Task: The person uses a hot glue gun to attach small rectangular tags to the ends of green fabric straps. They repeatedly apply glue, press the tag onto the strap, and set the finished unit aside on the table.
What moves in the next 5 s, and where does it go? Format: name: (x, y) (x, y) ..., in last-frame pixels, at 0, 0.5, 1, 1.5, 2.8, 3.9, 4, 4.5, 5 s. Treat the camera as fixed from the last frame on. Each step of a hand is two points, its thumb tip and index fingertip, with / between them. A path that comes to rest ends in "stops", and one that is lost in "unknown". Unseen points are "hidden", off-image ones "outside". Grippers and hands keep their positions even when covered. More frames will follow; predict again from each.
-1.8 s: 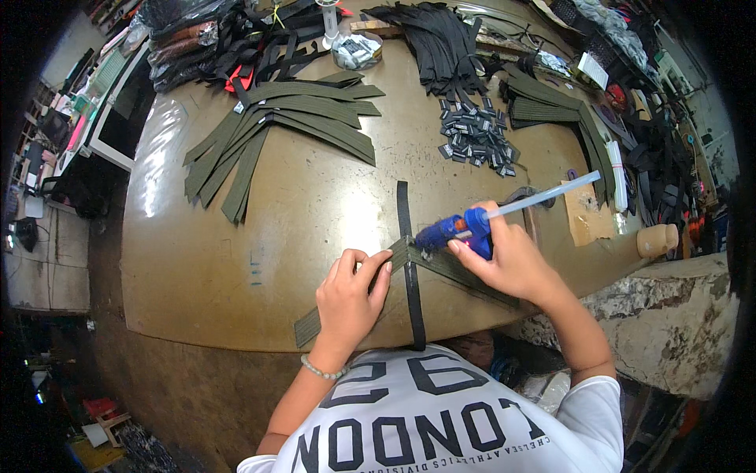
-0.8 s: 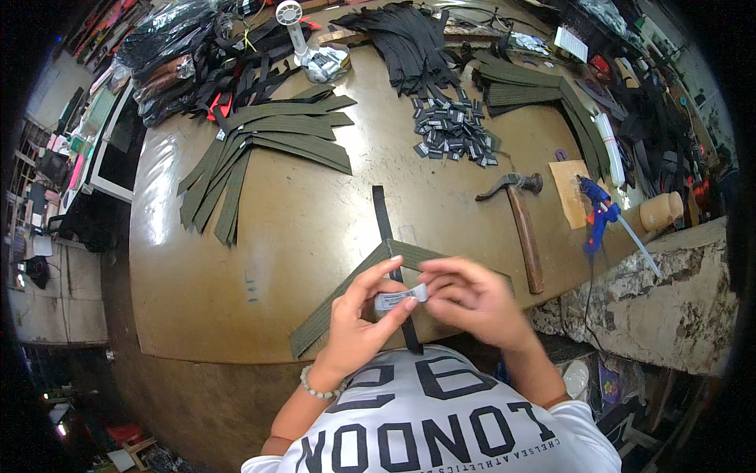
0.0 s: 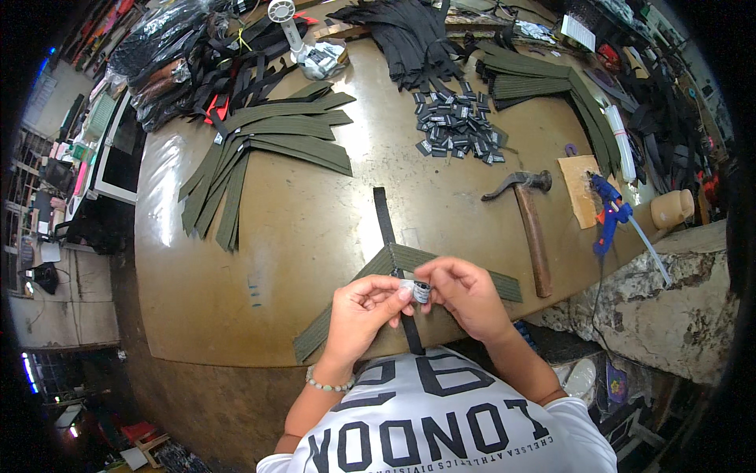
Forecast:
wooden-handled hammer: (530, 219) (530, 219) (530, 219) (530, 219) (530, 219) (425, 253) (443, 241) (543, 215) (541, 214)
green V-shaped strap: (393, 255) (393, 255) (395, 253) (393, 255) (385, 263) (379, 269) (377, 270) (377, 272) (283, 102)
black webbing strip: (397, 271) (397, 271) (397, 271) (397, 271) (372, 204) (366, 204) (366, 204) (366, 204) (317, 77)
small white printed tag: (415, 291) (412, 290) (400, 256) (399, 256) (389, 268) (389, 268) (389, 268) (389, 268) (291, 105)
left hand: (408, 290)/(410, 280) (401, 294)/(401, 291) (394, 260)/(378, 265) (388, 286)/(383, 272) (388, 271)/(382, 247) (367, 261)/(350, 258) (380, 265)/(356, 262) (366, 296)/(347, 277) (238, 123)/(241, 115)
right hand: (423, 291)/(411, 269) (422, 293)/(412, 283) (406, 258)/(419, 262) (404, 260)/(419, 262) (388, 168)/(380, 157) (438, 272)/(454, 269) (454, 259)/(466, 257) (549, 230)/(561, 224) (545, 229)/(560, 222)

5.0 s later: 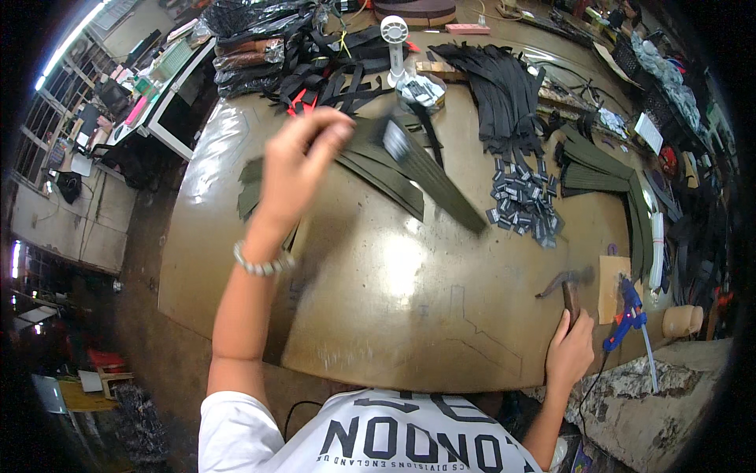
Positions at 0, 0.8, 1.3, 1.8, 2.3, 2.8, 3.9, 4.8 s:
pile of tagged green straps: (345, 163) (278, 193) (315, 170) stops
left hand: (336, 136)/(339, 129) (249, 221)/(233, 196) (362, 106)/(377, 90) (410, 101)/(427, 87) (406, 94)/(420, 78) (405, 88)/(416, 80) (414, 99)/(428, 82) (415, 60)/(409, 67)

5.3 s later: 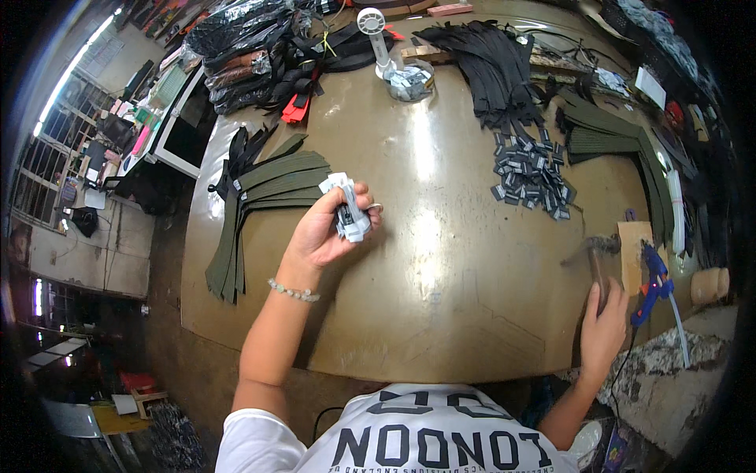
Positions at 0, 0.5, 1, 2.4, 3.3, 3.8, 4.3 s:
blue hot glue gun: (654, 281) (654, 281) (654, 281) (654, 281) (660, 267) (501, 290) (490, 259)
handful of white tags: (347, 208) (343, 268) (471, 99) (429, 362) (426, 391) stops
left hand: (344, 183)/(353, 191) (344, 236)/(361, 251) (495, 104)/(482, 98) (434, 362)/(424, 351) (437, 381)/(446, 369) (426, 383)/(446, 370) (435, 384)/(446, 370)

